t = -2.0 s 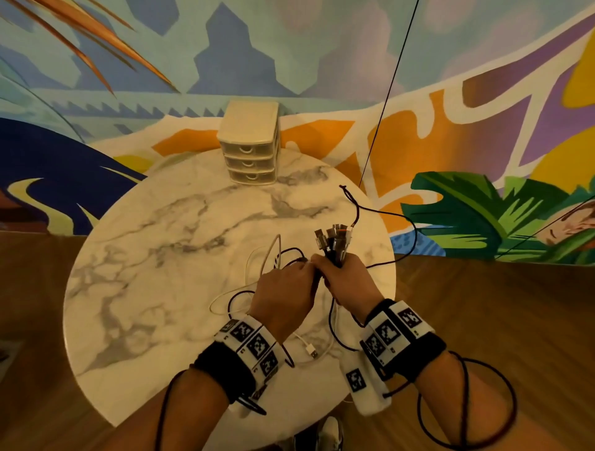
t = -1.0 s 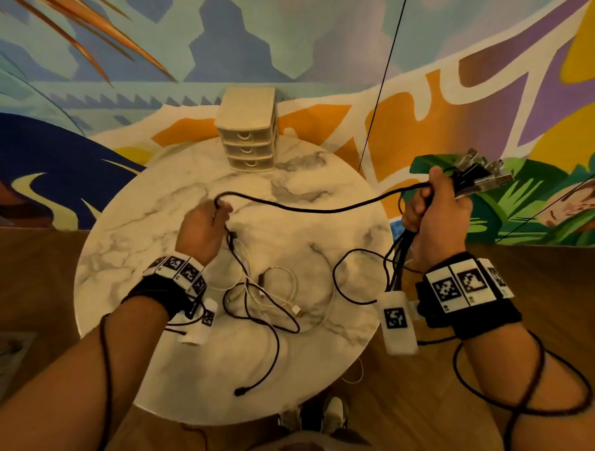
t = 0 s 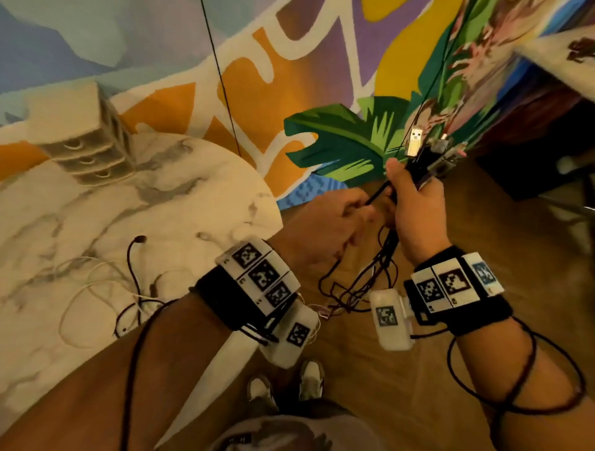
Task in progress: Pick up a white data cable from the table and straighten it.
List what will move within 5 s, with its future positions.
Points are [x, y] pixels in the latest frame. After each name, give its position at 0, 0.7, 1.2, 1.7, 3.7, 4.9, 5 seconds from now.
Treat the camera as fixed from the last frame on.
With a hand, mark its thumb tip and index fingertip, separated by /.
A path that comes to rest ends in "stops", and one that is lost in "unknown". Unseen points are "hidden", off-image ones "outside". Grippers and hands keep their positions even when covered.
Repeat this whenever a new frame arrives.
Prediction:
bundle of black and white data cables: [395, 232] [474, 240] [430, 206] [371, 190] [304, 262] [277, 269] [274, 270]
off-white data cable: [230, 271] [230, 271] [230, 271] [230, 271] [230, 271] [268, 289] [269, 289]
left hand: [374, 205]/[375, 216] [405, 244]/[401, 223] [474, 151]/[461, 162] [427, 107]/[394, 107] [327, 212]/[320, 210] [260, 303]/[254, 304] [251, 280]/[249, 292]
right hand: [390, 158]/[398, 191] [485, 157]/[490, 197] [432, 160]/[411, 163] [387, 256]/[392, 269] [259, 243]/[273, 242] [261, 252]/[263, 269] [255, 258]/[262, 274]

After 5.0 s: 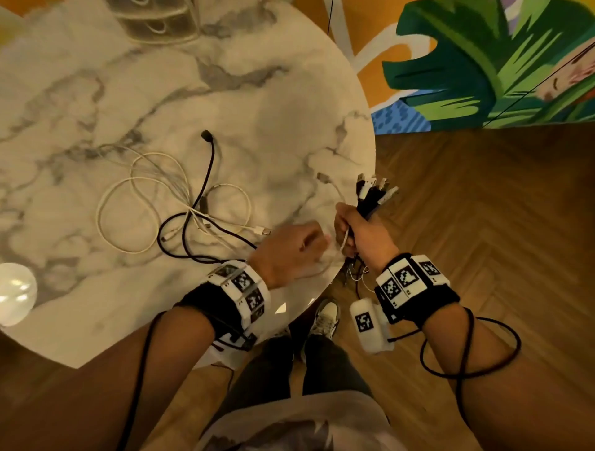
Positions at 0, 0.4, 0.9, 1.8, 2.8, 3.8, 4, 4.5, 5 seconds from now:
bundle of black and white data cables: [361, 228] [346, 240] [355, 230] [349, 201] [360, 203] [443, 242] [489, 266] [532, 289] outside
off-white data cable: [342, 246] [325, 268] [326, 293] hidden [312, 204] [425, 237] [472, 243] [432, 241] hidden
left hand: [330, 233]/[321, 245] [316, 197]/[323, 194] [344, 221]/[348, 204] [304, 184]/[292, 188] [223, 199]/[222, 204] [418, 269]/[416, 225] [427, 247]/[416, 250] [378, 271]/[361, 249] outside
right hand: [337, 203]/[345, 229] [315, 235]/[322, 262] [321, 232]/[323, 258] [317, 182]/[313, 216] [362, 150]/[328, 177] [453, 182]/[418, 222] [533, 192]/[472, 199] [556, 204]/[514, 251] outside

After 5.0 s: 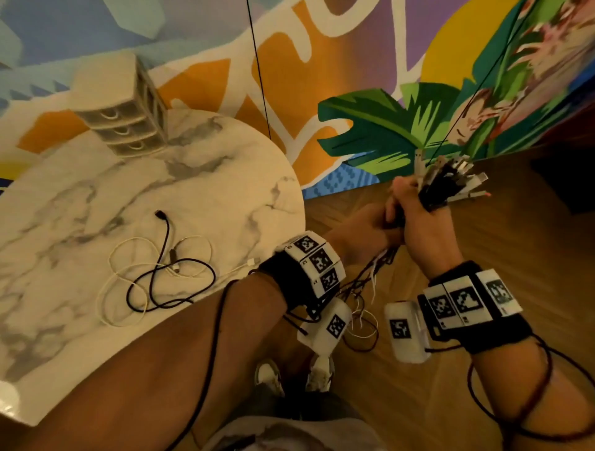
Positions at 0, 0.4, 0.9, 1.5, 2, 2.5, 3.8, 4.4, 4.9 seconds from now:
bundle of black and white data cables: [400, 223] [376, 224] [417, 226] [391, 212] [380, 174] [388, 189] [377, 206] [369, 214] [357, 236]
left hand: [413, 236]/[417, 229] [420, 179]/[405, 192] [429, 201]/[393, 203] [413, 163]/[415, 167] [404, 86]/[411, 85] [397, 185]/[400, 177] [387, 220]/[393, 200] [411, 200]/[390, 180] [378, 216]/[380, 203]
right hand: [399, 177]/[395, 212] [350, 249]/[360, 263] [394, 249]/[400, 262] [363, 252]/[379, 262] [374, 264]/[380, 280] [359, 223]/[367, 199] [363, 179]/[344, 197] unknown

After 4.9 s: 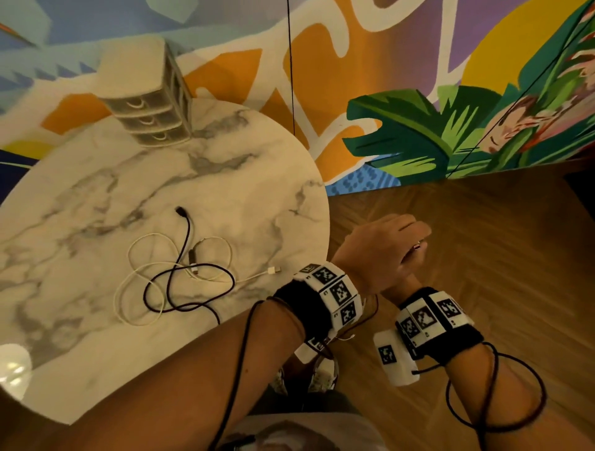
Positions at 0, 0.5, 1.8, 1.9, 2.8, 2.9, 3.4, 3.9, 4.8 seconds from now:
bundle of black and white data cables: [395, 265] [359, 271] [333, 259] [336, 258] [322, 230] [329, 232] [361, 237] [326, 235] [327, 239]
white data cable: [158, 272] [158, 272] [132, 279] [138, 278] [189, 270] [197, 268] [239, 169] [276, 224] [253, 264]
left hand: [421, 246]/[424, 232] [273, 282]/[267, 273] [323, 236]/[327, 232] [313, 229]/[319, 219] [292, 244]/[282, 252] [296, 247]/[285, 254] [176, 168]/[190, 192] [291, 230]/[280, 229] [186, 283]/[181, 281]

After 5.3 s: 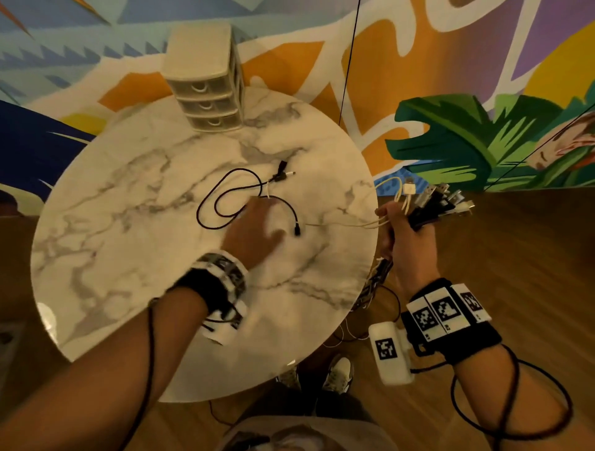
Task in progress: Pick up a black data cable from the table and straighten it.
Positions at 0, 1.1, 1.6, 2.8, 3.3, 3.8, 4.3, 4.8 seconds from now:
bundle of black and white data cables: [404, 232] [495, 268] [563, 303] [579, 278] [536, 256] [511, 231] [558, 241] [531, 175]
white data cable: [344, 225] [449, 281] [469, 224] hidden hidden hidden hidden hidden
left hand: [281, 231]/[274, 200] [367, 312]/[362, 306] [445, 259]/[438, 268] [579, 304]/[575, 286] outside outside/[594, 177] outside/[577, 236] outside
right hand: [393, 204]/[379, 217] [514, 215]/[496, 227] [592, 243]/[547, 249] outside [476, 258]/[482, 262] [478, 299]/[488, 316] [514, 235]/[519, 239] [456, 297]/[462, 312]

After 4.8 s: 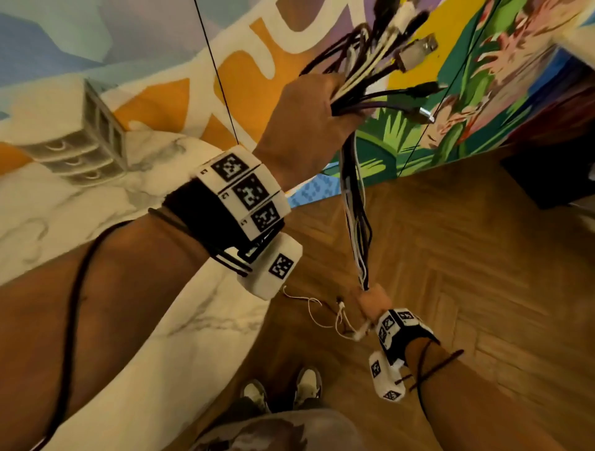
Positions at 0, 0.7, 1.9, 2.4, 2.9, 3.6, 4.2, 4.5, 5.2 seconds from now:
bundle of black and white data cables: [351, 172] [353, 208] [333, 234] [307, 238] [298, 263] [286, 269] [250, 237] [248, 238] [271, 257]
black data cable: [96, 272] [96, 272] [96, 272] [96, 272] [96, 272] [95, 283] [175, 291] [166, 300] [222, 290]
left hand: [366, 103]/[365, 105] [366, 193]/[365, 185] [313, 273]/[312, 272] [314, 196]/[300, 185] [319, 232]/[318, 212] [193, 282]/[189, 271] [235, 226]/[236, 219] [228, 228]/[230, 219] [255, 281]/[257, 284]
right hand: [353, 288]/[357, 302] [339, 249]/[333, 214] [312, 206]/[293, 229] [294, 208]/[283, 231] [281, 247]/[267, 244] [268, 249]/[247, 269] [229, 244]/[224, 255] [224, 245]/[215, 253] [265, 206]/[265, 244]

